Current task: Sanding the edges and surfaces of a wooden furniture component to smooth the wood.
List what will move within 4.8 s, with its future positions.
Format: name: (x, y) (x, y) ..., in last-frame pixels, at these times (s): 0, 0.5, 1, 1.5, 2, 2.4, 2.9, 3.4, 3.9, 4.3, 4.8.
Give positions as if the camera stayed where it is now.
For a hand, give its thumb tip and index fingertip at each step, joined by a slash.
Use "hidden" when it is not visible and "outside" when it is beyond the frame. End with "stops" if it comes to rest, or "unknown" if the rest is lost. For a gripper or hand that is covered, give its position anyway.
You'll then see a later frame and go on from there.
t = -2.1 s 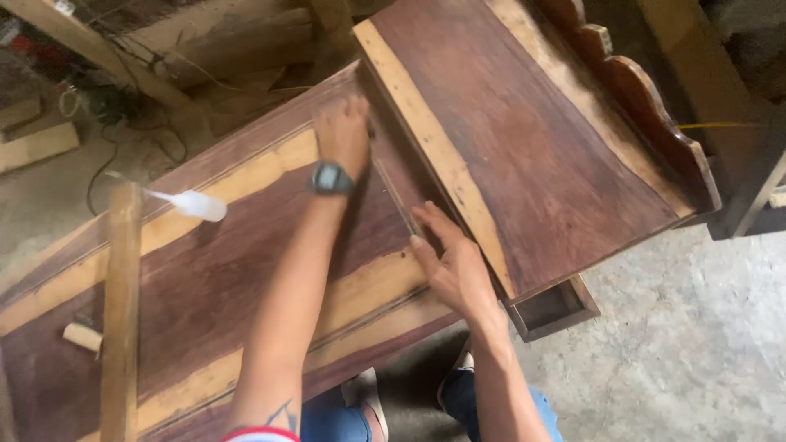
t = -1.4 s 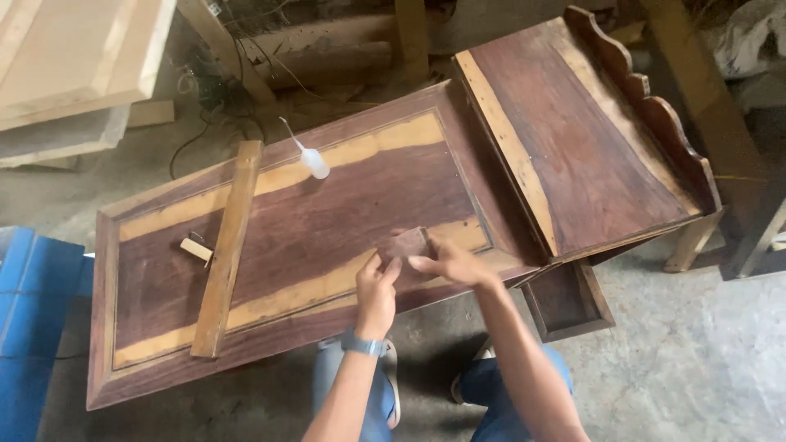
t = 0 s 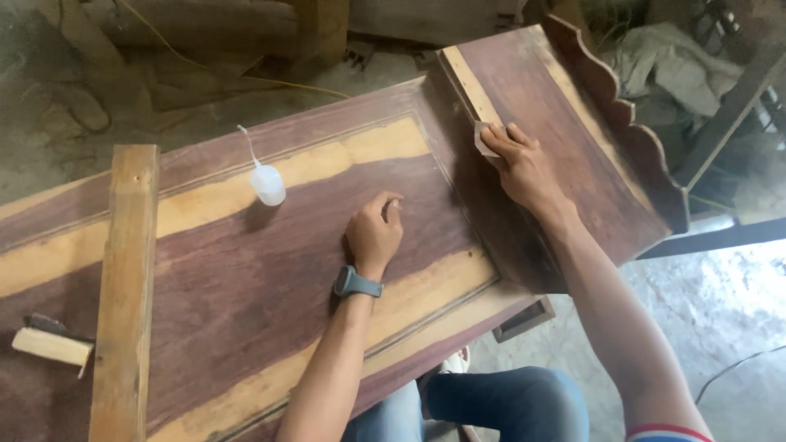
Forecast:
small brown sandpaper piece: (486, 140) (480, 125) (475, 119) (448, 58) (476, 125) (436, 68) (486, 162) (511, 208) (563, 269) (662, 198) (665, 209)
left hand: (394, 205)/(400, 201) (398, 205)/(404, 202) (394, 206)/(404, 204) (396, 206)/(407, 203) (399, 207)/(405, 204) (395, 204)/(403, 201) (397, 205)/(404, 204) (393, 202)/(403, 200) (391, 203)/(399, 202) (410, 208)/(409, 198) (410, 209)/(408, 198)
right hand: (488, 158)/(481, 133) (488, 146)/(479, 122) (482, 135)/(474, 110) (452, 70)/(450, 67) (484, 147)/(471, 122) (439, 90)/(438, 55) (492, 185)/(485, 151) (521, 233)/(511, 195) (559, 295)/(565, 258) (652, 224)/(676, 191) (651, 229)/(674, 198)

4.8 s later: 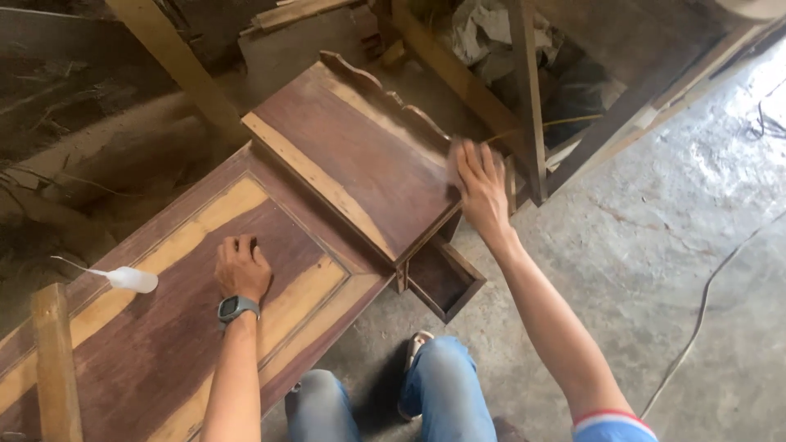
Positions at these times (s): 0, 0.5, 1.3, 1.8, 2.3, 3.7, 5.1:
small brown sandpaper piece: (457, 162) (460, 151) (458, 155) (457, 167) (438, 134) (435, 146) (403, 112)
left hand: (256, 250)/(251, 242) (257, 251)/(252, 244) (306, 202)/(296, 190) stops
right hand: (458, 182)/(457, 150) (464, 170)/(462, 140) (463, 177)/(457, 144) (466, 190)/(455, 155) (450, 146)/(437, 136) (452, 153)/(436, 146) (417, 121)/(402, 103)

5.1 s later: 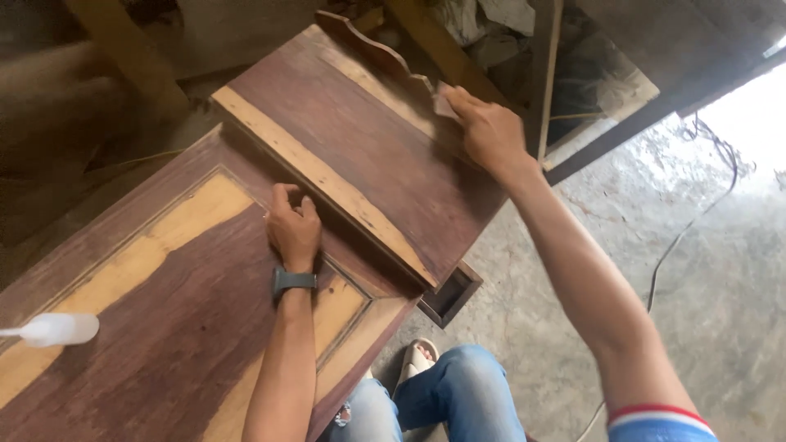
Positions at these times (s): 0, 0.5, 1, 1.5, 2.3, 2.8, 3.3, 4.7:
small brown sandpaper piece: (446, 103) (444, 100) (434, 151) (438, 154) (480, 128) (488, 133) (479, 127) (491, 131)
left hand: (306, 202)/(298, 191) (305, 199)/(300, 191) (429, 204)/(458, 156) (434, 160)/(444, 138) (478, 151)/(500, 127) (480, 158)/(506, 128) (486, 151)/(513, 121) (500, 163)/(494, 125)
right hand: (462, 115)/(445, 91) (463, 109)/(453, 101) (439, 195)/(419, 148) (495, 176)/(505, 146) (506, 171)/(511, 161) (515, 171)/(524, 148) (504, 163)/(522, 145) (496, 163)/(513, 153)

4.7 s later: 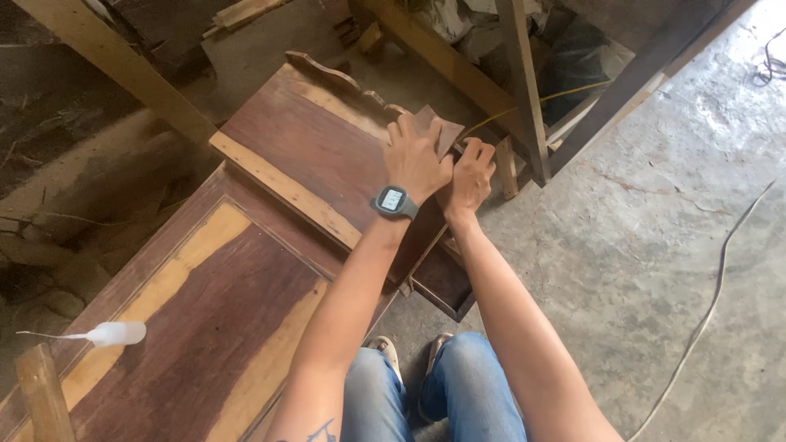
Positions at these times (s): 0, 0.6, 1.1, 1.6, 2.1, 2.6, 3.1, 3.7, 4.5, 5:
small brown sandpaper piece: (436, 129) (438, 126) (440, 125) (424, 105) (440, 126) (459, 131) (436, 130) (434, 118) (440, 128) (432, 116)
left hand: (451, 157)/(437, 123) (452, 135)/(439, 143) (451, 142)/(440, 139) (443, 115)/(428, 120) (461, 134)/(448, 137) (474, 148)/(461, 141) (450, 145)/(442, 141) (454, 125)/(440, 121) (454, 144)/(446, 139) (451, 126)/(435, 121)

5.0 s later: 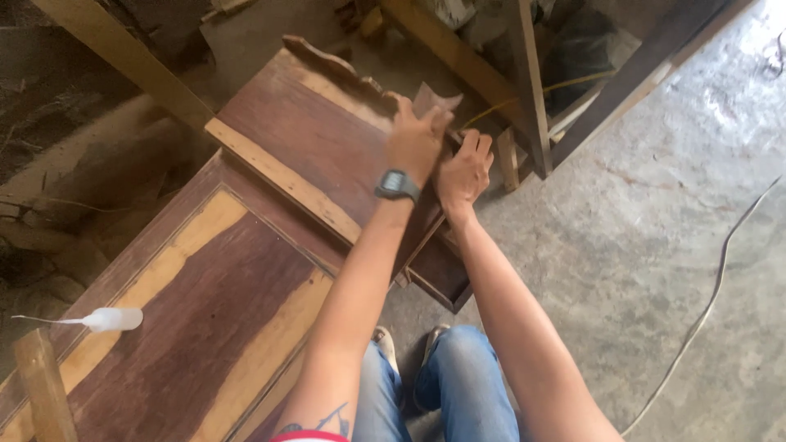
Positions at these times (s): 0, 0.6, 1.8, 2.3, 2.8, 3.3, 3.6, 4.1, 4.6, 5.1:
small brown sandpaper piece: (434, 103) (424, 109) (384, 77) (385, 79) (388, 84) (404, 87) (402, 79) (434, 124) (186, 437) outside
left hand: (453, 114)/(437, 109) (433, 125)/(427, 119) (393, 80)/(384, 98) (394, 87)/(383, 100) (397, 101)/(395, 91) (409, 99)/(408, 90) (411, 96)/(410, 88) (446, 136)/(441, 130) outside/(195, 412) outside
right hand: (456, 145)/(463, 143) (448, 149)/(461, 142) (447, 145)/(461, 141) (447, 146)/(460, 141) (446, 144)/(460, 141) (447, 144)/(459, 140) (445, 144)/(458, 140) (450, 143)/(460, 142) (452, 151)/(481, 136) (396, 236)/(408, 225)

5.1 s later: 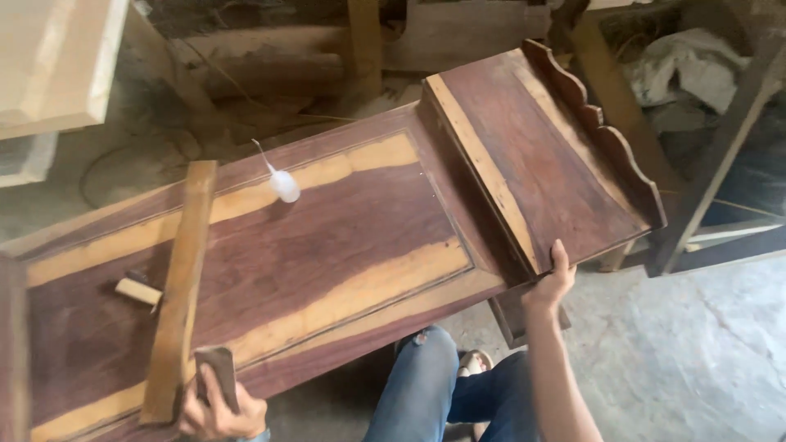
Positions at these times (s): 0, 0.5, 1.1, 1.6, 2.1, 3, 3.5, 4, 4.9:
small brown sandpaper piece: (217, 374) (234, 370) (243, 371) (236, 350) outside outside (71, 438) (171, 212) (139, 187)
two-tone wooden table with raised scalloped end: (362, 221) (365, 220) (380, 223) (379, 206) (373, 216) (354, 198) (374, 180) (349, 130) (340, 126)
left hand: (227, 382)/(207, 368) (248, 383)/(223, 363) (256, 380)/(229, 355) (252, 359)/(217, 342) outside (144, 439)/(106, 416) (94, 440)/outside (184, 231)/(168, 234) (124, 186)/(138, 182)
right hand: (559, 246)/(565, 243) (561, 250)/(558, 261) (567, 247)/(564, 234) (535, 250)/(533, 238) (403, 289)/(406, 313) (424, 264)/(439, 258) (402, 282)/(400, 282) (638, 142)/(636, 144) (595, 178)/(600, 200)

